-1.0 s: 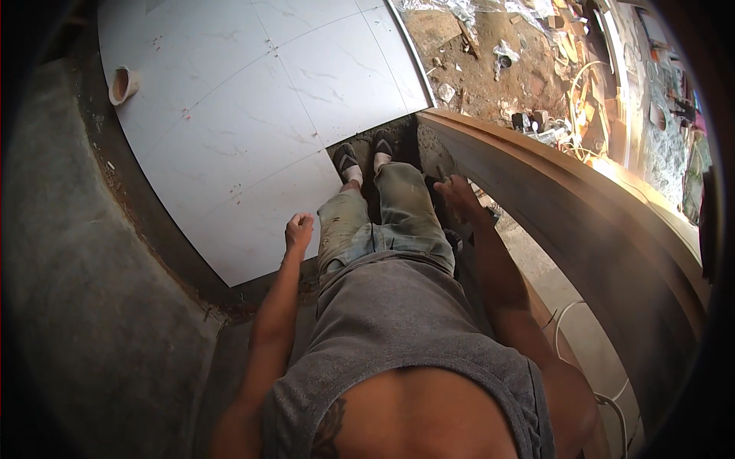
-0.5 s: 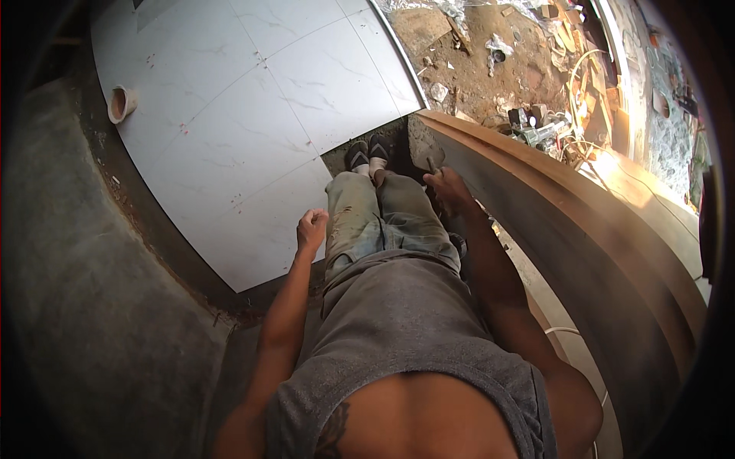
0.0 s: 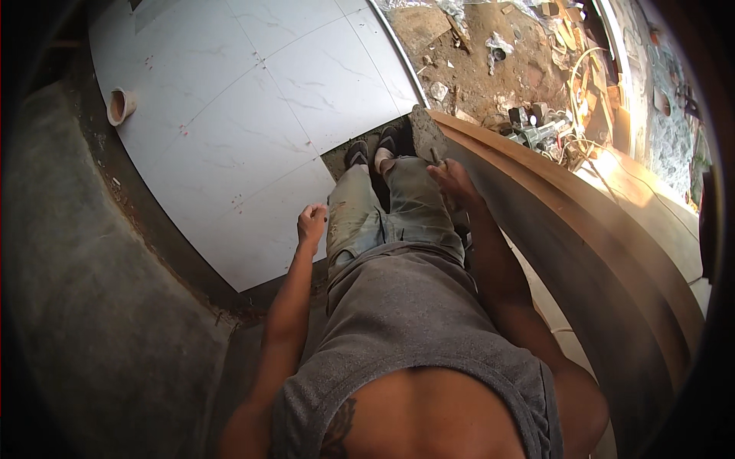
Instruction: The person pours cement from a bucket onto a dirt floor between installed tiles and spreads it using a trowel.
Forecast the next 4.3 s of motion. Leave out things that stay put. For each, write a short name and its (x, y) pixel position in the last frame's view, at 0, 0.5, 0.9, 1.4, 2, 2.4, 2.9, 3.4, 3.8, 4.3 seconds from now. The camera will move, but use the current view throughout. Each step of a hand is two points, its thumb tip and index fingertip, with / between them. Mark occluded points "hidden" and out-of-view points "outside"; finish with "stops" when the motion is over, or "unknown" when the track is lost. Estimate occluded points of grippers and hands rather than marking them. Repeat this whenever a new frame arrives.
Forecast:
metal masonry trowel: (428, 138) (413, 166) (411, 166) (436, 170) (432, 177) (429, 208) (431, 247) (435, 246) (434, 265) (429, 239)
left hand: (322, 206)/(321, 205) (291, 213)/(291, 213) (302, 215)/(302, 215) (314, 209)/(314, 207) (329, 234)/(327, 231) (344, 275)/(346, 275) (351, 299)/(352, 296) (367, 303)/(366, 300) (349, 305)/(348, 303) (358, 295)/(359, 292)
right hand: (429, 163)/(438, 168) (413, 195)/(425, 199) (414, 193)/(426, 196) (433, 202)/(444, 200) (437, 213)/(446, 210) (435, 239)/(445, 234) (439, 275)/(447, 266) (445, 276)/(453, 271) (441, 288)/(449, 280) (440, 267)/(448, 258)

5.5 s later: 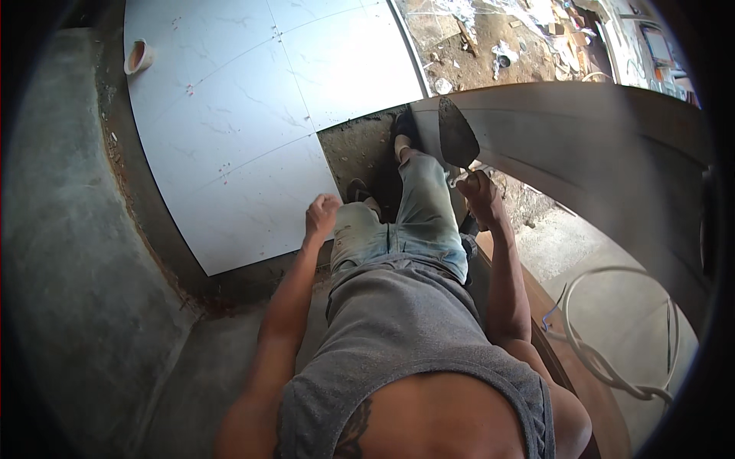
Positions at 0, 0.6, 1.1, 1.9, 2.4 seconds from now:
metal masonry trowel: (457, 137) (412, 140) (375, 208) (325, 270) (214, 291)
left hand: (335, 195)/(332, 194) (319, 258)/(316, 251) (364, 312)/(363, 309) (363, 349)/(366, 343) (283, 359)/(287, 353)
right hand: (462, 177)/(469, 176) (423, 188)/(435, 188) (392, 237)/(403, 227) (342, 280)/(348, 274) (225, 298)/(226, 297)

